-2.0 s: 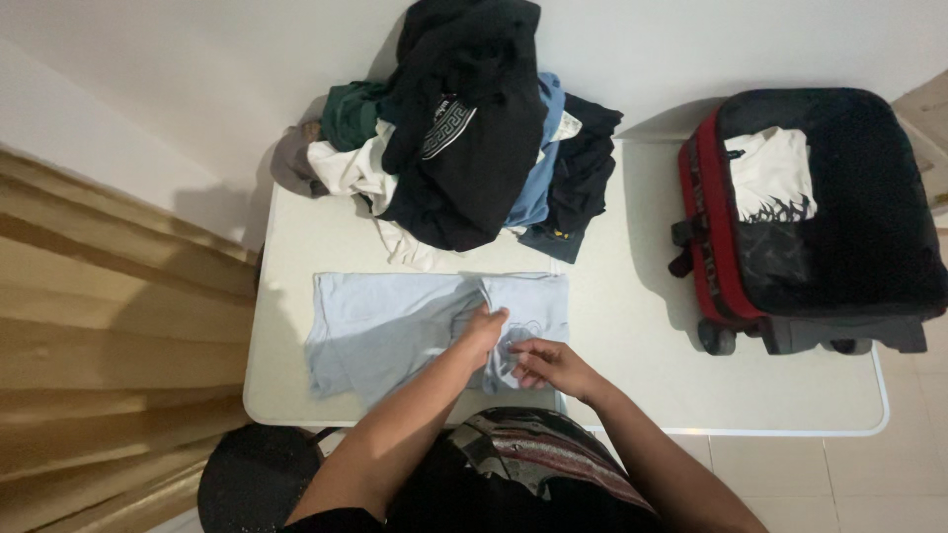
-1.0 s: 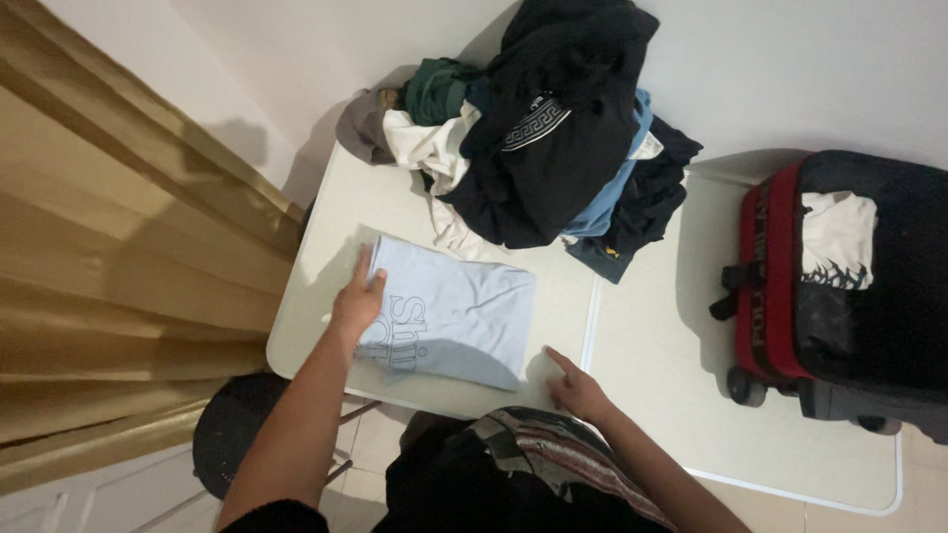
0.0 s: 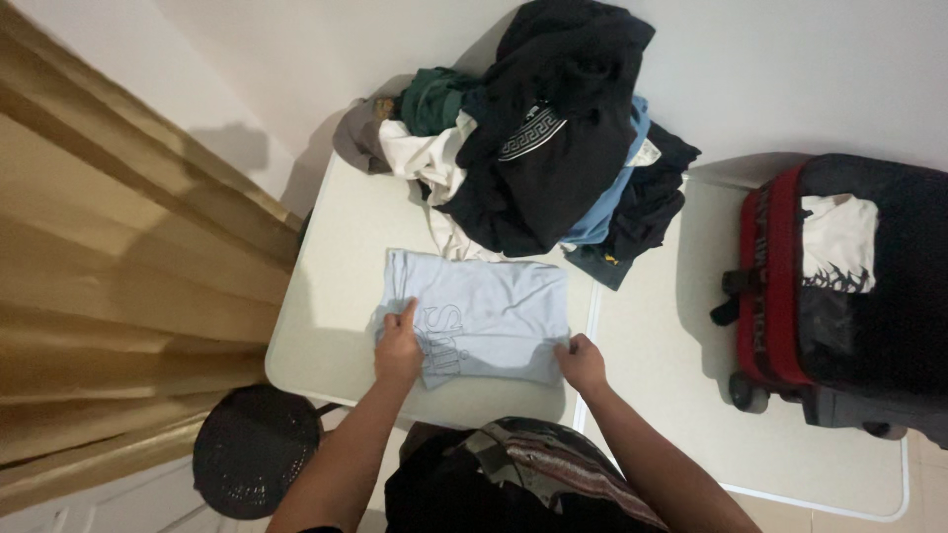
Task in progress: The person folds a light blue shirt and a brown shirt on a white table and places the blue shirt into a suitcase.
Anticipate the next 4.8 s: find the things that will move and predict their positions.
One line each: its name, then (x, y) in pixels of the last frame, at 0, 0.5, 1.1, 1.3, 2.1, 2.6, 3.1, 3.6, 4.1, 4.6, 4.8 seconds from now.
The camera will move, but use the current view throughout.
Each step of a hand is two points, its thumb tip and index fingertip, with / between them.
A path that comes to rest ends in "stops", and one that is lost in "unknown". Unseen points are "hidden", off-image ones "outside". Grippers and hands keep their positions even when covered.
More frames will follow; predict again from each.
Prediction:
light blue t-shirt: (477, 318) (483, 321) (490, 323) (481, 325) (476, 316) (517, 331) (516, 329) (488, 318) stops
left hand: (410, 344)/(412, 301) (403, 338)/(405, 304) (417, 275)/(432, 251) (415, 270)/(413, 261) (464, 347)/(454, 311) (506, 366)/(496, 323) (510, 366)/(504, 331) (525, 298)/(522, 298) (509, 293)/(504, 267) (502, 293)/(495, 268) (500, 294)/(493, 269)
right hand: (556, 344)/(568, 350) (550, 351)/(566, 350) (552, 362)/(556, 372) (552, 366)/(560, 377) (554, 354)/(566, 363) (594, 366)/(601, 376) (583, 347)/(587, 340) (531, 341)/(539, 310) (506, 360)/(510, 327) stops

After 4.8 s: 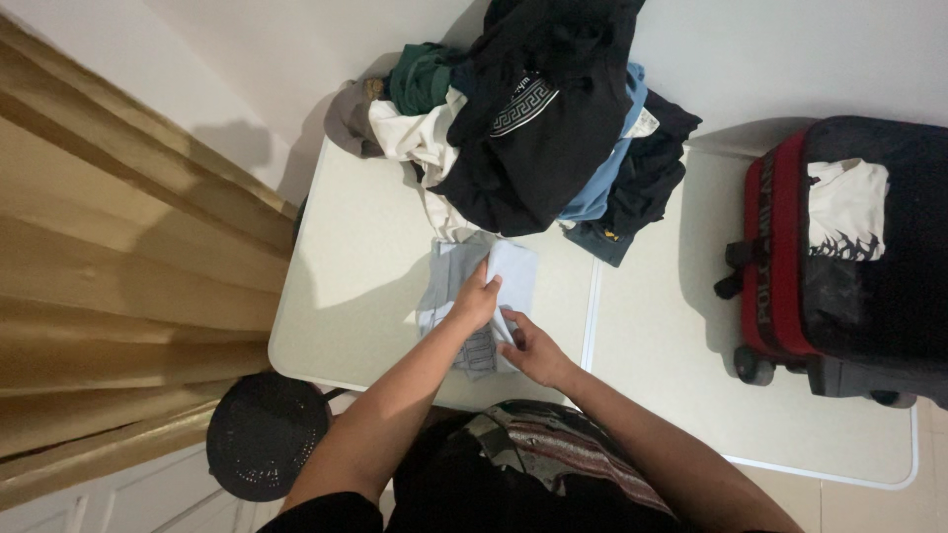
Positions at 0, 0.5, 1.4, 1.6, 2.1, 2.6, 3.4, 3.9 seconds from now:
light blue t-shirt: (478, 299) (478, 301) (469, 295) (485, 307) (523, 342) (572, 265) (543, 316) (541, 319)
left hand: (498, 276)/(490, 251) (470, 276)/(467, 255) (494, 309)/(482, 304) (502, 313)/(493, 309) (524, 298)/(548, 282) (513, 264)/(516, 252) (499, 319)/(481, 319) (497, 323)/(486, 326)
right hand: (502, 348)/(504, 312) (491, 357)/(485, 314) (507, 341)/(507, 334) (507, 347)/(514, 347) (568, 333)/(562, 311) (631, 286)/(626, 270) (582, 326)/(602, 324) (590, 324)/(600, 329)

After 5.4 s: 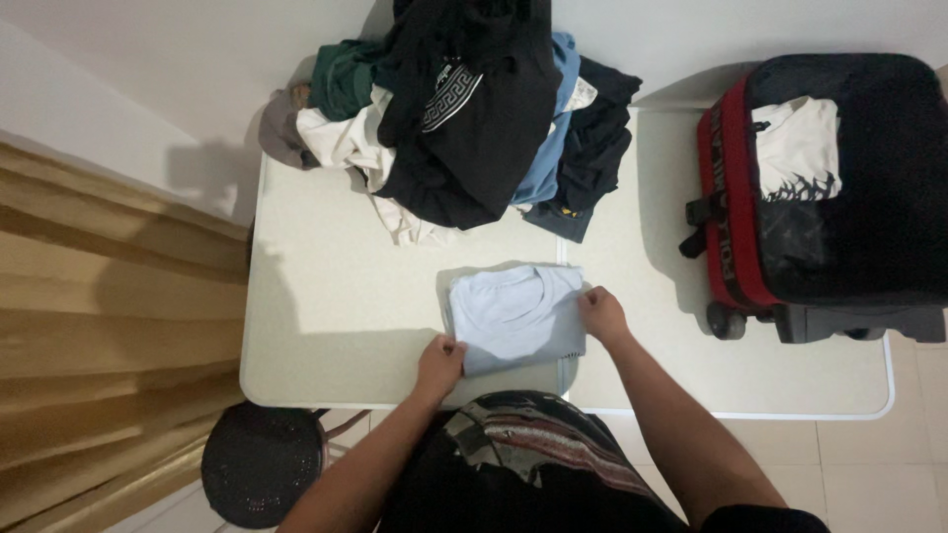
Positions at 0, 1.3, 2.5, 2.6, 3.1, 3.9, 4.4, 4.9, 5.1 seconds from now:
light blue t-shirt: (517, 317) (510, 310) (510, 310) (508, 311) (506, 314) (505, 316) (511, 317) (600, 262) (682, 220)
left hand: (462, 342)/(457, 348) (437, 282)/(427, 248) (447, 324)/(426, 309) (465, 320)/(439, 315) (469, 327)/(462, 323) (467, 326)/(454, 322) (471, 327)/(463, 317) (547, 277)/(542, 263) (620, 239)/(613, 225)
right hand: (580, 292)/(587, 295) (529, 364)/(522, 324) (577, 324)/(591, 313) (559, 321)/(578, 315) (543, 323)/(566, 322) (552, 328)/(565, 327) (557, 327)/(573, 323) (646, 270)/(646, 256) (738, 233)/(739, 217)

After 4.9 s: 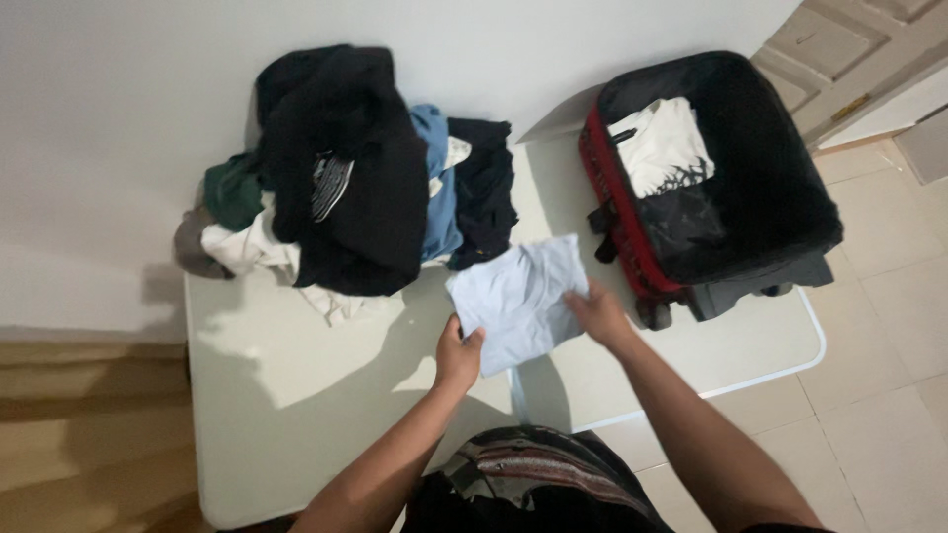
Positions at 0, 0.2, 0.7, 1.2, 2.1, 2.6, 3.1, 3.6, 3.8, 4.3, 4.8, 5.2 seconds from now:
light blue t-shirt: (521, 303) (577, 247) (692, 164) (669, 128) (644, 155) (653, 138) stops
dark gray shirt with yellow logo: (470, 269) (470, 269) (470, 269) (470, 269) (470, 269) (470, 269) (470, 269) (470, 269) (463, 263) (223, 111) (318, 195) (173, 116)
black garment with gray lettering: (483, 185) (483, 185) (483, 185) (483, 185) (483, 185) (483, 185) (483, 185) (483, 185) (475, 166) outside (345, 82) (388, 42)
left hand: (481, 329)/(474, 317) (531, 279)/(522, 267) (639, 194)/(623, 182) (664, 164)/(614, 141) (651, 248)/(645, 194) (579, 226)/(571, 178) (387, 237)/(375, 186) (353, 293)/(301, 250) (366, 331)/(303, 301) (412, 281)/(345, 249) (316, 141)/(327, 136) outside
right hand: (568, 296)/(566, 282) (631, 244)/(628, 228) (724, 168)/(723, 160) (684, 148)/(692, 140) (588, 180)/(578, 153) (613, 207)/(608, 183) (583, 262)/(592, 225) (464, 230)/(514, 189) (454, 212)/(459, 206) outside (376, 108)/(401, 110) outside

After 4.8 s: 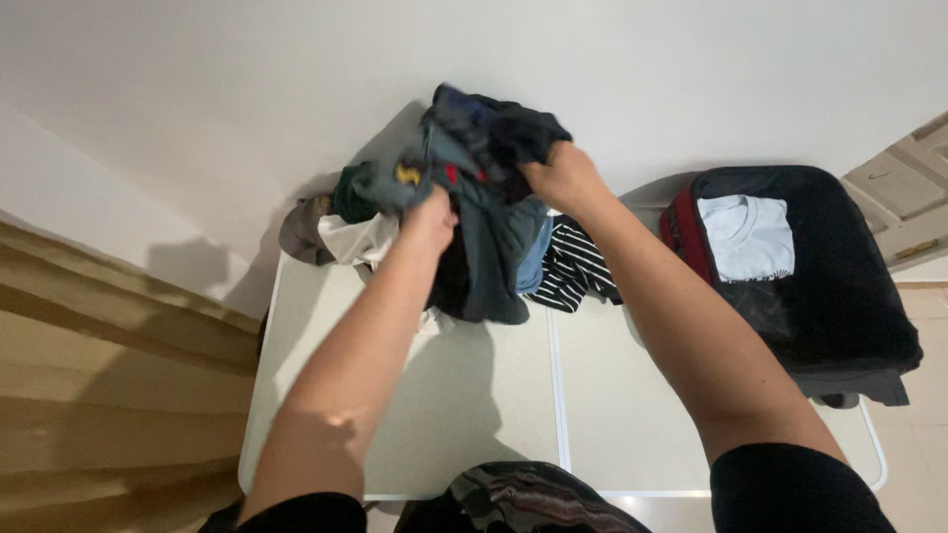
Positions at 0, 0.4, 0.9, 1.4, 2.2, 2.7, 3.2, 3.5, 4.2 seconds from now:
dark gray shirt with yellow logo: (474, 222) (452, 147) (435, 229) (377, 199) (377, 199) (377, 199) (377, 199) (422, 183) (525, 145)
black garment with gray lettering: (511, 136) (569, 116) (518, 151) (466, 186) (487, 141) (527, 146) (527, 146) (527, 146) (546, 119)
white shirt with NY logo: (360, 240) (360, 240) (360, 240) (360, 240) (378, 244) (457, 179) (445, 163) (443, 166) (459, 111)
left hand: (439, 172)/(449, 170) (386, 10)/(388, 7) (457, 162)/(458, 152) (385, 305)/(386, 306) (429, 227)/(432, 227) (471, 130)/(470, 116) (427, 183)/(411, 156) (380, 343)/(387, 340) (399, 395)/(407, 397)
right hand: (522, 160)/(536, 165) (628, 25)/(616, 50) unknown

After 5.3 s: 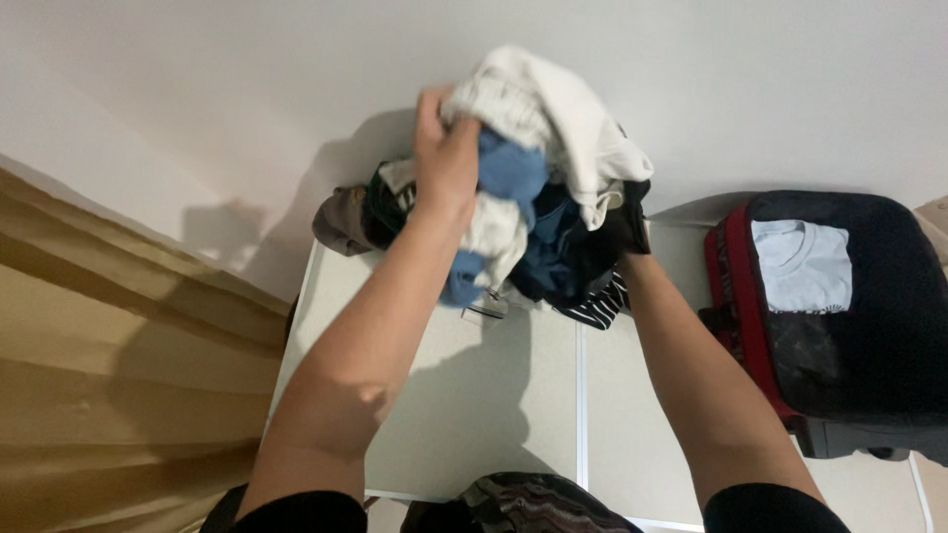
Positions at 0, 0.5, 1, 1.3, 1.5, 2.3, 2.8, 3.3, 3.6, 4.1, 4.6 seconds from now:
white shirt with NY logo: (581, 133) (614, 196) (607, 230) stops
medium blue shirt: (501, 175) (473, 151) (498, 195) (476, 186) stops
cream shirt with black print: (496, 116) (503, 95) (536, 165) stops
dark teal shirt: (551, 244) (511, 306) (509, 323) (510, 324) (510, 328) (518, 287) (593, 73) (515, 183) (516, 192) stops
left hand: (471, 111)/(465, 96) (434, 79)/(423, 61) (485, 175)/(465, 148) (499, 296)/(495, 271) (482, 338)/(481, 314) (478, 241)/(483, 235) (474, 245)/(486, 239) (469, 256)/(470, 254) (464, 259)/(467, 256) (349, 266)/(310, 240) (386, 259)/(381, 259)
right hand: (591, 202)/(601, 183) (632, 248)/(633, 251) (577, 279)/(595, 274) (521, 324)/(539, 321) (533, 329)/(545, 325) (550, 302)/(544, 302) (673, 59)/(670, 55) (558, 213)/(585, 198) (515, 325)/(524, 309) (550, 398)/(548, 389) (548, 417)/(546, 411)

